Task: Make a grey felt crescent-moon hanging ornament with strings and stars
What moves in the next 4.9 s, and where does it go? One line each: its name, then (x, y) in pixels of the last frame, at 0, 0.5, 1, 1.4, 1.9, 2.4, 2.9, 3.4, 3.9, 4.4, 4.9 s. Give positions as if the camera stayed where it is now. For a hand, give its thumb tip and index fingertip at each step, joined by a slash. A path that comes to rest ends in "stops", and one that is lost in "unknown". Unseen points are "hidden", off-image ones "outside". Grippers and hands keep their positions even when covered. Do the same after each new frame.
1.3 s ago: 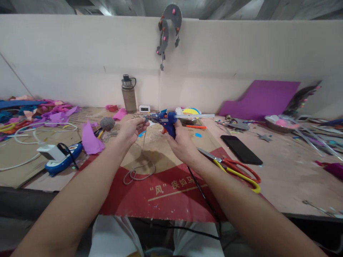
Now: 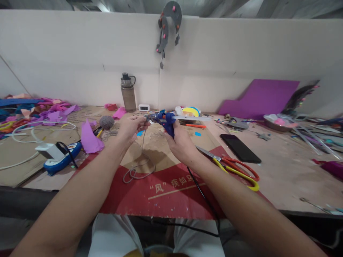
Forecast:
blue hot glue gun: (166, 119) (170, 119) (181, 129) (190, 136) stops
small grey felt piece on a string: (147, 119) (147, 116) (149, 116) (150, 116) (150, 116) (152, 116) (153, 116) (157, 121) (155, 125) (154, 120) (154, 119)
left hand: (145, 118)/(145, 119) (144, 118)/(143, 119) (147, 116)/(147, 117) (147, 117)/(147, 117) (149, 116)/(147, 118) (151, 118)/(149, 117) (153, 118)/(152, 119) (155, 123)/(156, 122) (154, 127)/(154, 127) (153, 122)/(152, 125) (153, 121)/(152, 124)

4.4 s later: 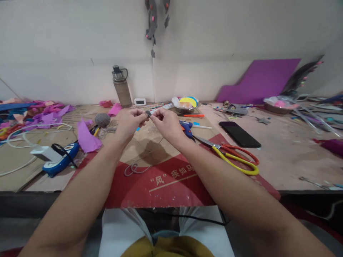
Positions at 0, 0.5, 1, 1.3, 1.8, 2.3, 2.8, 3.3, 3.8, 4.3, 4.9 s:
small grey felt piece on a string: (148, 114) (149, 113) (149, 112) (150, 111) (151, 113) (151, 118) (152, 126) (150, 118) (149, 115) (151, 114) (152, 117)
left hand: (148, 115)/(147, 118) (148, 115)/(147, 117) (149, 114)/(148, 117) (151, 114)/(149, 117) (152, 115)/(150, 119) (150, 117)/(151, 117) (149, 128)/(151, 127) (149, 120)/(148, 122) (150, 117)/(148, 118) stops
right hand: (151, 116)/(154, 120) (152, 116)/(154, 120) (152, 114)/(155, 119) (152, 114)/(153, 116) (154, 116)/(155, 118) (154, 119)/(157, 121) (154, 126)/(156, 128) (153, 118)/(155, 120) (151, 117)/(156, 121) (153, 115)/(158, 119) (154, 117)/(158, 120)

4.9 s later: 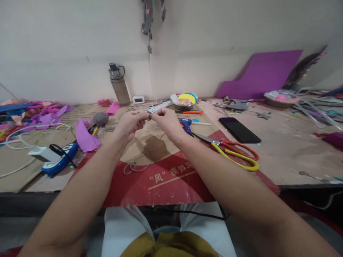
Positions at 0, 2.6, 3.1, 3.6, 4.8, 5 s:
scissors with yellow and red handles: (225, 146) (222, 149) (203, 135) (169, 128) (175, 131) (175, 131)
small grey felt piece on a string: (150, 115) (129, 106) (139, 113) (141, 116) (144, 123) (144, 124)
left hand: (149, 115)/(147, 117) (130, 107)/(130, 108) (136, 111)/(138, 111) (139, 116)/(140, 116) (144, 122)/(142, 120) (144, 123)/(143, 122)
right hand: (152, 115)/(155, 118) (228, 152)/(221, 143) (206, 146)/(192, 128) (171, 136)/(166, 136) (177, 140)/(171, 140) (178, 141)/(172, 141)

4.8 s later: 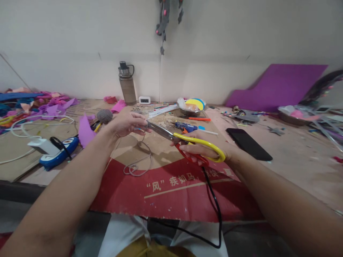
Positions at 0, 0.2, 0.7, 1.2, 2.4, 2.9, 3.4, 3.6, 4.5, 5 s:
scissors with yellow and red handles: (181, 139) (181, 140) (181, 144) (181, 144) (171, 105) (168, 109) (164, 114) (153, 126) (151, 132) (152, 130)
small grey felt piece on a string: (147, 125) (147, 126) (148, 130) (149, 131) (157, 114) (157, 124) (140, 106) (128, 102) (127, 100) (129, 98)
left hand: (148, 124)/(146, 122) (148, 125)/(147, 124) (149, 129)/(148, 128) (149, 130)/(149, 130) (157, 113)/(155, 115) (156, 123)/(157, 124) (140, 109)/(139, 110) (129, 103)/(127, 106) (126, 102)/(122, 104) (128, 100)/(125, 102)
right hand: (181, 148)/(174, 147) (182, 148)/(175, 148) (185, 154)/(176, 151) (187, 154)/(178, 152) (159, 108)/(166, 97) (158, 120)/(162, 106) (156, 125)/(156, 113) (146, 133)/(144, 128) (148, 135)/(145, 130) (149, 134)/(147, 131)

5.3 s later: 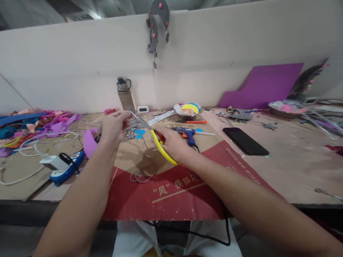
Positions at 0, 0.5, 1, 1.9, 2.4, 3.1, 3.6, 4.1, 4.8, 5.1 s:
blue hot glue gun: (188, 133) (188, 133) (188, 133) (188, 133) (188, 133) (188, 133) (188, 133) (188, 133) (186, 131) (185, 115)
scissors with yellow and red handles: (154, 136) (154, 136) (155, 134) (159, 130) (159, 130) (158, 162) (161, 161) stops
small grey felt piece on a string: (132, 111) (132, 111) (134, 110) (136, 111) (137, 112) (134, 115) (161, 132) (161, 126) (151, 121) (149, 120)
left hand: (132, 114)/(129, 115) (132, 114)/(131, 115) (135, 116)/(133, 116) (136, 115)/(136, 115) (135, 115)/(135, 115) (133, 116)/(133, 117) (161, 132)/(159, 132) (163, 129)/(160, 129) (152, 123)/(151, 124) (149, 122)/(148, 126)
right hand: (153, 140)/(150, 134) (152, 141)/(150, 135) (161, 140)/(154, 129) (164, 134)/(160, 125) (164, 133)/(161, 127) (162, 166)/(161, 159) (164, 128)/(163, 131) (164, 127)/(165, 131) (189, 138)/(188, 137) (185, 131)/(185, 126)

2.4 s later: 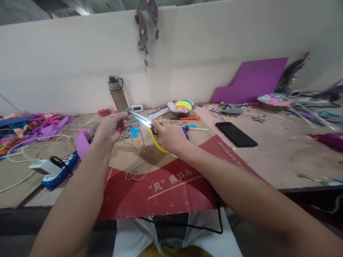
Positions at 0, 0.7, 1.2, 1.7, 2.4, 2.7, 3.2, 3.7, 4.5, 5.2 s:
blue hot glue gun: (185, 129) (185, 129) (185, 129) (185, 129) (179, 128) (176, 112) (171, 110) (168, 114) (167, 116) (167, 117)
scissors with yellow and red handles: (152, 128) (153, 160) (156, 159) stops
small grey felt piece on a string: (129, 111) (125, 114) (154, 130) (154, 124) (143, 120) (141, 119) (141, 120) (143, 121) (142, 120) (141, 119)
left hand: (127, 115)/(127, 114) (125, 116)/(125, 116) (154, 130)/(152, 130) (156, 127)/(152, 128) (145, 121)/(144, 123) (142, 121)/(141, 125) (141, 123)/(140, 126) (142, 123)/(140, 127) stops
right hand: (157, 131)/(154, 125) (156, 163)/(155, 157) (157, 126)/(156, 129) (156, 125)/(158, 129) (182, 134)/(181, 134) (177, 128)/(178, 123) (171, 129)/(175, 117) (168, 127)/(168, 119) (169, 129)/(167, 118) (169, 130)/(167, 119)

